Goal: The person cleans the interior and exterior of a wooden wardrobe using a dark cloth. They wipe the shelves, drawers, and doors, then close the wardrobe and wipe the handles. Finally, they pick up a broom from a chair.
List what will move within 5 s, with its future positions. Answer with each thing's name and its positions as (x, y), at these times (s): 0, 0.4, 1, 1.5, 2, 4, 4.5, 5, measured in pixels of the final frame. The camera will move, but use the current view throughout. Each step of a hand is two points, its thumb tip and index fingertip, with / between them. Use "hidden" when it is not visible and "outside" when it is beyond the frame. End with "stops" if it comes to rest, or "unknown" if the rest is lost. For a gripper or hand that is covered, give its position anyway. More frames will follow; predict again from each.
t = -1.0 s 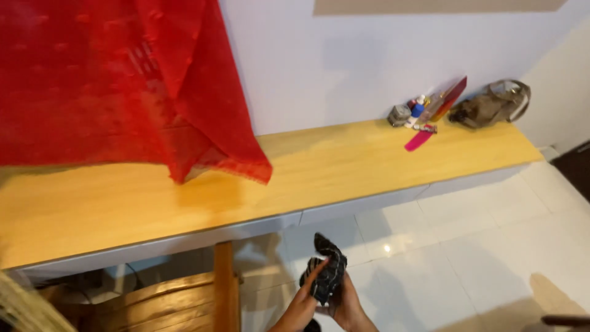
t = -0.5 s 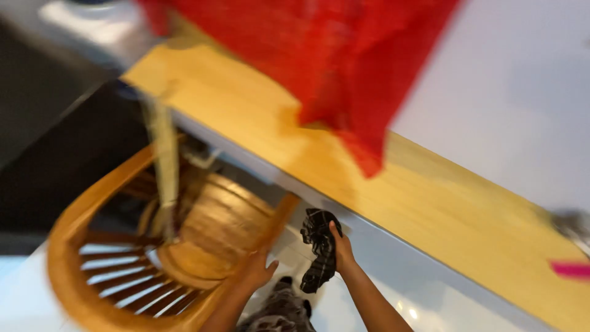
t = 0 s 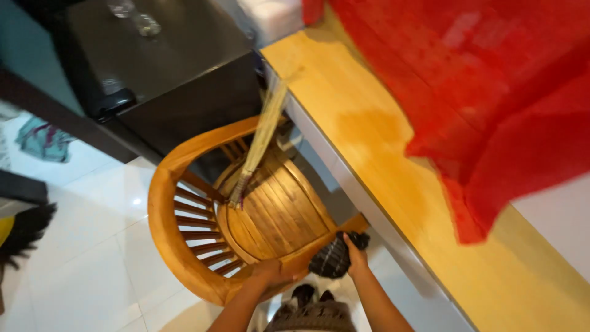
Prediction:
dark checked cloth: (334, 256) (332, 253) (327, 256) (325, 262) (328, 263) outside outside hidden
wooden armchair: (251, 214) (247, 202) (244, 199) (247, 198) (251, 196) outside hidden hidden
left hand: (296, 276)/(278, 269) (273, 265)/(253, 268) (269, 266)/(248, 265) (266, 266)/(246, 261) (269, 263)/(249, 259) outside outside outside
right hand: (344, 232)/(344, 237) (339, 230)/(335, 236) (332, 233)/(333, 235) (330, 239)/(330, 241) (333, 238)/(331, 242) outside outside unknown

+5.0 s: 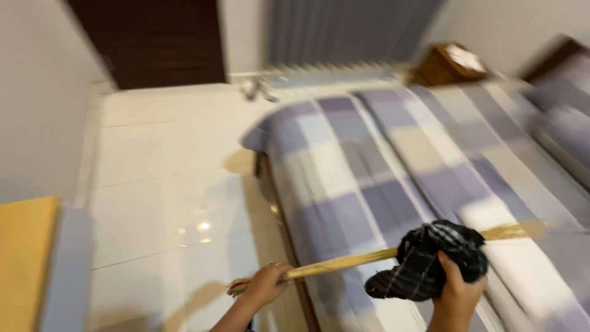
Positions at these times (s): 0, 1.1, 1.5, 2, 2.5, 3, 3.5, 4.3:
dark checked cloth: (429, 262) (223, 172) (256, 135) (291, 109) (330, 106) (367, 104) (374, 82) (390, 115)
straw stick broom: (378, 256) (165, 143) (223, 108) (284, 98) (335, 111) (375, 118) (376, 84) (395, 106)
left hand: (290, 281)/(292, 270) (182, 214)/(182, 209) (220, 161)/(223, 159) (269, 119)/(273, 118) (312, 107)/(316, 108) (351, 97)/(354, 98) (357, 71)/(360, 72) (364, 86)/(366, 88)
right hand: (443, 254)/(452, 238) (220, 164)/(223, 152) (254, 130)/(259, 123) (294, 104)/(300, 100) (333, 105)/(339, 101) (369, 102)/(376, 102) (379, 81)/(386, 80) (394, 112)/(401, 114)

